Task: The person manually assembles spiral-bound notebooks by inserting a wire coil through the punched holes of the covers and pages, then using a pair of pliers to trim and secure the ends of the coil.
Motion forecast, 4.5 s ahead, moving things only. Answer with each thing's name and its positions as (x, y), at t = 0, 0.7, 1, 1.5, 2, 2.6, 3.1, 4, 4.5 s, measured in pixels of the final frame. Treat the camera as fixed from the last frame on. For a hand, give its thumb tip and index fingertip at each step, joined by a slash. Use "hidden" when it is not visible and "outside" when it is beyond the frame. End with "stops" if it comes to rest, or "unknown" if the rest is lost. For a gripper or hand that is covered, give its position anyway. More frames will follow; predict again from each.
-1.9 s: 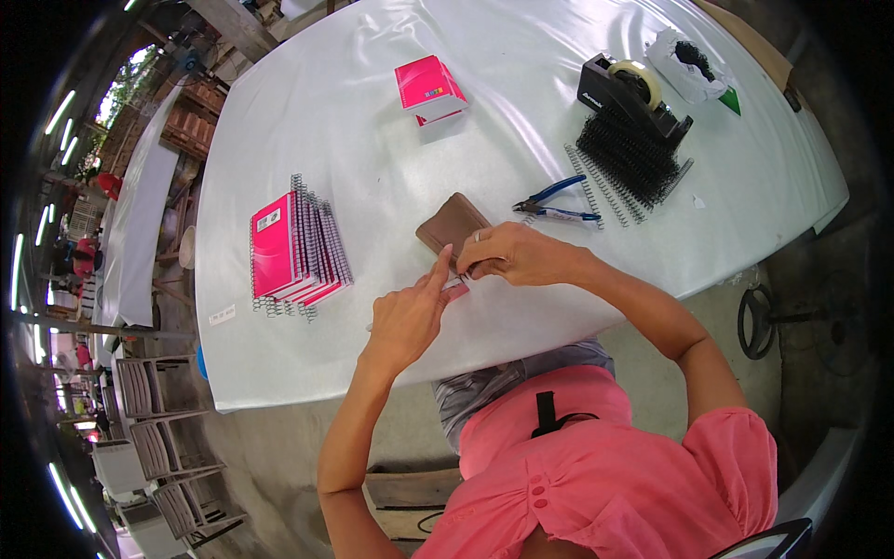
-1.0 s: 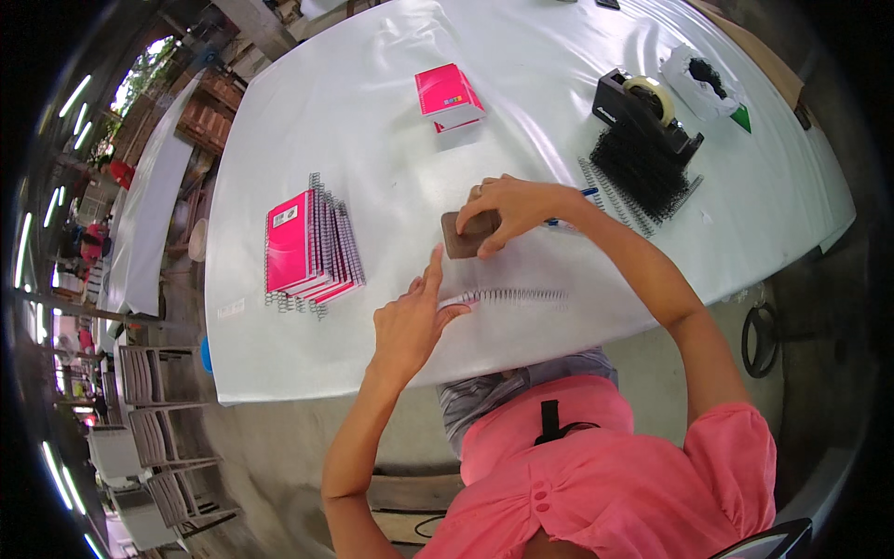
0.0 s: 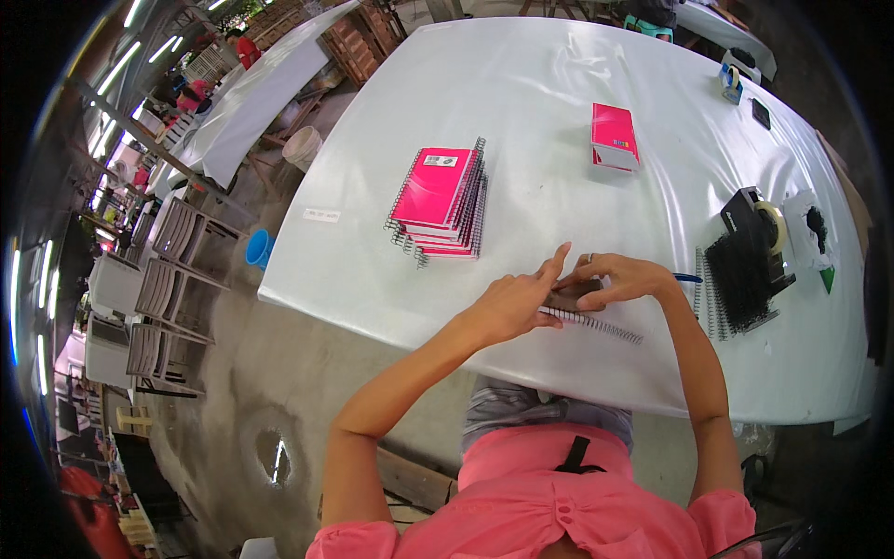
brown rubber pad: (570, 295) (559, 293) (557, 290) (554, 290) (546, 290) (569, 266) stops
blue-handled pliers: (684, 278) (684, 278) (684, 278) (684, 278) (684, 278) (665, 283) (612, 320) (661, 278) (674, 280)
pink notebook: (553, 314) (555, 314) (555, 314) (557, 316) (550, 316) (523, 239) (570, 267) (433, 175) (436, 181)
black spiral coil: (590, 321) (583, 313) (573, 315) (569, 313) (559, 313) (535, 243) (581, 275) (456, 180) (470, 182)
left hand: (561, 325)/(563, 243) (544, 316)/(550, 249) (545, 319)/(540, 246) (540, 317)/(525, 239) (542, 319)/(504, 234) (527, 285)/(522, 232) (560, 300)/(572, 255) (448, 208)/(441, 156) (471, 250)/(479, 200)
right hand: (587, 312)/(561, 290) (587, 294)/(559, 281) (578, 297)/(556, 285) (568, 299)/(546, 285) (552, 303)/(539, 287) (665, 313)/(669, 281) (595, 348)/(600, 309) (657, 296)/(666, 268) (617, 139)/(642, 142)

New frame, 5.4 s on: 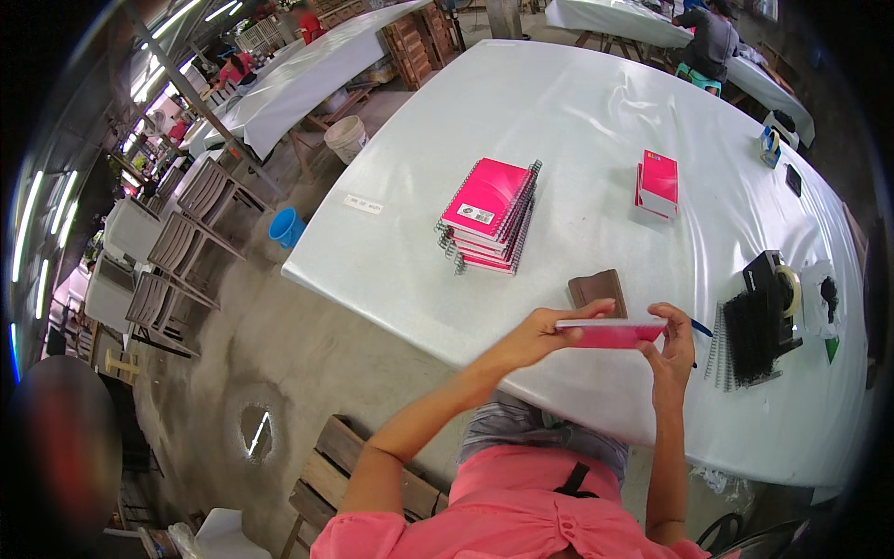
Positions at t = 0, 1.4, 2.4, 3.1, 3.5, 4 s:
pink notebook: (610, 333) (595, 349) (598, 343) stops
black spiral coil: hidden hidden (641, 317) (599, 368) (627, 330) (645, 338)
left hand: (589, 336)/(604, 308) (599, 352)/(609, 312) (586, 339)/(608, 300) stops
right hand: (635, 333)/(650, 312) (721, 300)/(722, 299) (650, 322)/(643, 306) (626, 324)/(635, 323) (628, 337)/(627, 325) (616, 344)/(615, 328)

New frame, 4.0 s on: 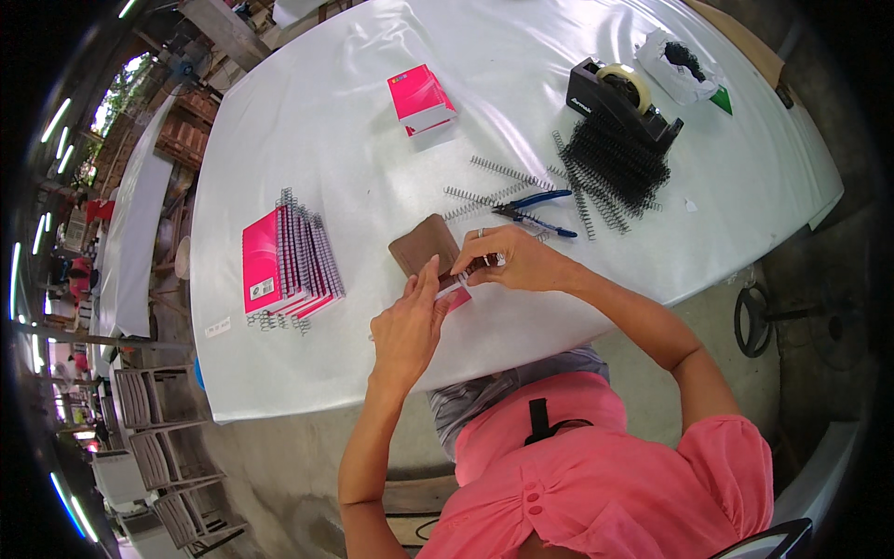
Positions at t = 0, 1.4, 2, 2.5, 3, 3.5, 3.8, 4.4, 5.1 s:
brown rubber pad: (423, 249) (453, 287) (442, 277) (425, 279) (424, 278) (412, 288) (424, 256) (458, 242) (458, 242)
pink notebook: (451, 298) (429, 315) (445, 301) (432, 306) (432, 300) (440, 299) (437, 297) (427, 257) (429, 248)
black spiral coil: (494, 257) (487, 285) (490, 278) (460, 288) (446, 284) (440, 289) (434, 283) (436, 268) (437, 254)
left hand: (445, 298)/(433, 252) (445, 315)/(392, 252) (434, 311)/(396, 240) (411, 315)/(377, 252) (418, 310)/(353, 258) (426, 309)/(348, 262) (407, 309)/(381, 273) (429, 300)/(421, 261) (432, 286)/(412, 250)
right hand: (471, 285)/(455, 273) (473, 276)/(449, 275) (450, 276)/(423, 275) (429, 283)/(410, 283) (433, 282)/(413, 282) (422, 286)/(404, 285) (436, 262)/(424, 251) (528, 234)/(528, 199) (526, 230)/(525, 205)

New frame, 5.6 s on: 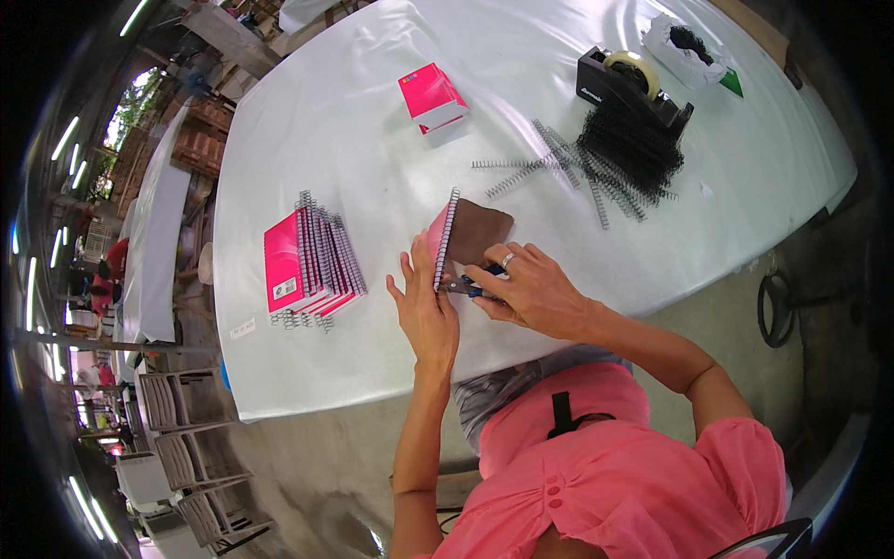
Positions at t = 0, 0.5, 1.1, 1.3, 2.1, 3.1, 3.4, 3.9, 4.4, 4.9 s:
blue-handled pliers: (475, 282) (528, 233) (547, 225) stops
pink notebook: (440, 238) (358, 224) (252, 247) (279, 262) stops
pink notebook: (429, 89) (429, 89) (429, 89) (429, 89) (429, 89) (454, 299) (447, 294) (452, 293) stops
black spiral coil: (447, 239) (368, 222) (311, 244) (298, 249) stops
black spiral coil: (520, 176) (520, 176) (520, 176) (520, 176) (520, 176) (520, 176) (520, 176) (487, 178) (462, 269) (498, 234)
left hand: (439, 280)/(423, 239) (352, 278)/(330, 233) (228, 263)/(223, 242) (274, 276)/(264, 254) (250, 291)/(225, 274) (449, 309)/(433, 259) (442, 303)/(430, 259) (447, 295)/(433, 252) stops
right hand: (482, 299)/(472, 271) (526, 249)/(519, 226) (293, 264)/(264, 258) (333, 260)/(298, 256) (351, 169)/(362, 143) (466, 303)/(448, 291) (486, 263)/(462, 232) (505, 175)/(490, 177) (471, 271)/(457, 269) (477, 278)/(467, 269)

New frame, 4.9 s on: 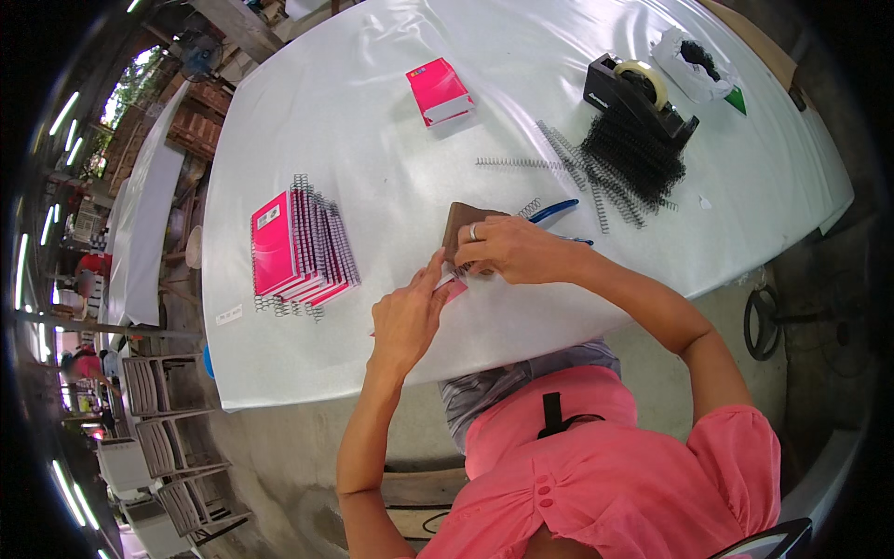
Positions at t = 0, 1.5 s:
brown rubber pad: (467, 228) (438, 272)
black spiral coil: (503, 231) (478, 278)
left hand: (450, 288)/(438, 249) (458, 288)/(405, 229)
right hand: (477, 274)/(467, 265) (464, 259)/(446, 257)

